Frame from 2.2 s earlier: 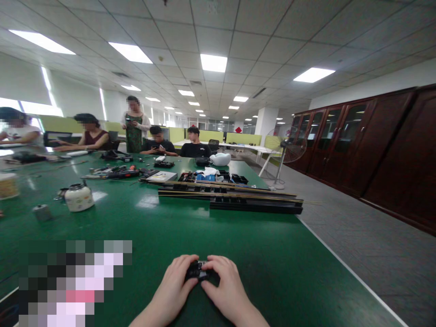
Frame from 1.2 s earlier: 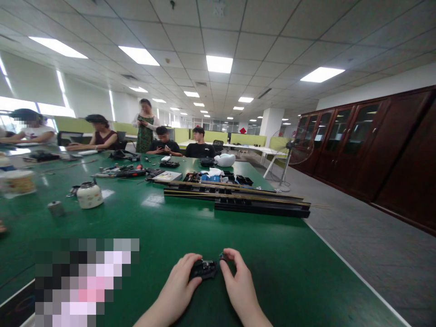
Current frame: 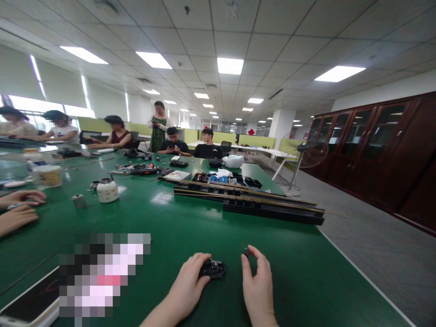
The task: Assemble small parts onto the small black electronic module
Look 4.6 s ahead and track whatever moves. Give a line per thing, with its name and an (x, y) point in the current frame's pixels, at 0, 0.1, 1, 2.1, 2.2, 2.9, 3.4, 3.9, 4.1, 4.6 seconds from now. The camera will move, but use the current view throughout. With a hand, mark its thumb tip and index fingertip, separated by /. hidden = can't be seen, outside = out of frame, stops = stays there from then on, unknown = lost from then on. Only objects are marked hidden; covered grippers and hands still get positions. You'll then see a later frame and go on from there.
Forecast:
small gray-black part: (246, 252) (242, 253) (218, 269) (216, 273) (216, 272) (217, 268) (218, 272) (217, 270) (218, 271) (229, 260)
right hand: (244, 256)/(247, 249) (241, 257)/(244, 249) (219, 275)/(216, 267) (221, 282)/(215, 264) (223, 280)/(216, 264) (222, 274)/(214, 272) (220, 278)/(217, 268) (219, 276)/(216, 268) (220, 275)/(216, 269) (230, 264)/(228, 257)

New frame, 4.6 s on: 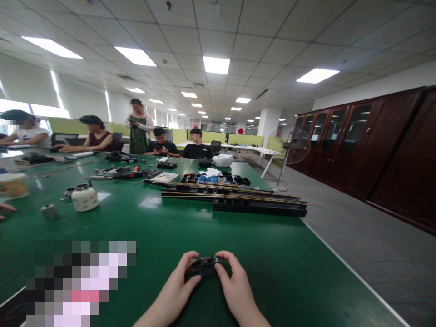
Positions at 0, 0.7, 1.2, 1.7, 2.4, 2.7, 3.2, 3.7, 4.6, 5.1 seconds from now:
small gray-black part: (217, 260) (245, 246) (239, 248) (222, 258) (207, 273) (207, 274) (207, 274) (207, 274) (206, 273) (204, 270)
right hand: (219, 263)/(216, 256) (244, 249)/(245, 242) (238, 253)/(241, 243) (223, 263)/(222, 256) (209, 277)/(204, 267) (209, 278)/(204, 270) (209, 279)/(204, 271) (210, 277)/(203, 269) (208, 280)/(204, 268) (214, 276)/(210, 256)

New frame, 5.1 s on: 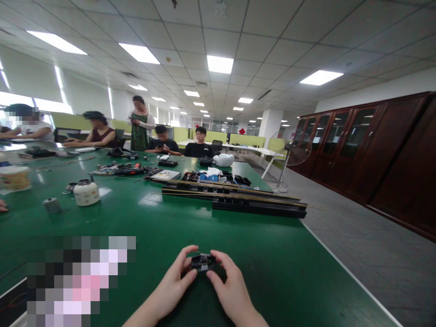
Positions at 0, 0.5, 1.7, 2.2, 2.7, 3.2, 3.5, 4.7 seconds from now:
small gray-black part: (204, 267) (203, 267) (205, 267) (208, 265) (225, 252) (238, 248) (240, 246) (206, 268)
right hand: (213, 273)/(209, 253) (213, 274)/(210, 252) (209, 277)/(206, 260) (211, 270)/(208, 261) (226, 257)/(226, 246) (238, 252)/(237, 242) (239, 252)/(239, 243) (208, 275)/(204, 264)

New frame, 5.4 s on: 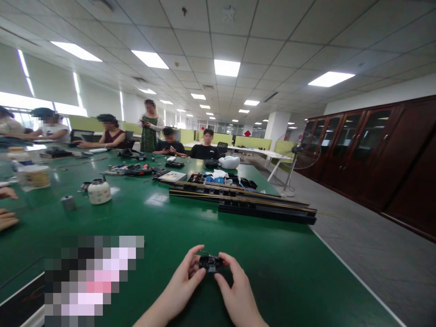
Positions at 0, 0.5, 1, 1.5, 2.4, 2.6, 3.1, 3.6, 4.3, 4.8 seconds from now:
small gray-black part: (212, 269) (212, 268) (213, 266) (213, 269) (213, 270) (214, 273) (214, 273) (214, 273) (239, 254) (247, 252)
right hand: (220, 275)/(219, 256) (221, 276)/(219, 256) (220, 273)/(219, 256) (221, 275)/(218, 258) (219, 281)/(213, 263) (215, 282)/(211, 269) (215, 280)/(210, 270) (215, 278)/(211, 269) (239, 257)/(238, 248) (246, 256)/(247, 247)

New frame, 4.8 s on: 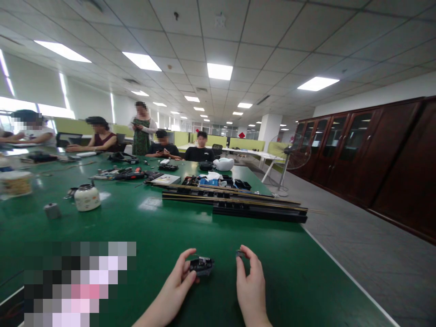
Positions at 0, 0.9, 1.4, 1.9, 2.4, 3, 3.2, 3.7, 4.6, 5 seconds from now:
small gray-black part: (240, 253) (212, 270) (207, 277) (205, 276) stops
left hand: (197, 269)/(196, 252) (200, 275)/(200, 254) (202, 277)/(202, 259) (200, 276)/(200, 256) (198, 270)/(198, 253) (198, 276)/(199, 254) (198, 275)/(199, 253) (195, 276)/(199, 254) (195, 280)/(200, 258) (196, 276)/(199, 257)
right hand: (239, 257)/(241, 248) (213, 276)/(211, 267) (208, 282)/(204, 274) (208, 284)/(205, 270) (211, 281)/(208, 263) (213, 280)/(211, 261) (214, 281)/(210, 262) (214, 281)/(211, 261) (214, 279)/(211, 260) (213, 276)/(210, 262)

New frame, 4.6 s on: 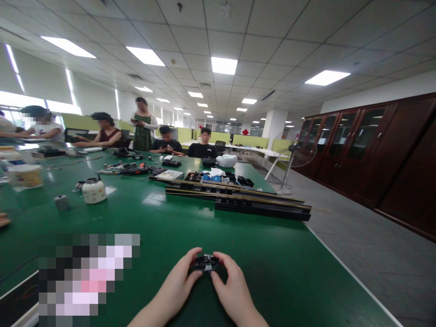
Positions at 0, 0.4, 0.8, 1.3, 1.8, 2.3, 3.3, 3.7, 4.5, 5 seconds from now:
small gray-black part: (208, 267) (207, 265) (208, 266) (208, 271) (210, 273) (224, 258) (232, 254) (214, 264) (209, 272) (208, 274)
left hand: (197, 272)/(202, 251) (198, 268)/(201, 251) (197, 269)/(202, 250) (196, 276)/(203, 258) stops
right hand: (216, 272)/(213, 254) (215, 268)/(212, 255) (216, 268)/(213, 255) (211, 276)/(206, 265) (213, 278)/(206, 270) (225, 261)/(220, 252) (233, 257)/(230, 249) (216, 269)/(212, 261) (210, 276)/(205, 269) (211, 279)/(205, 269)

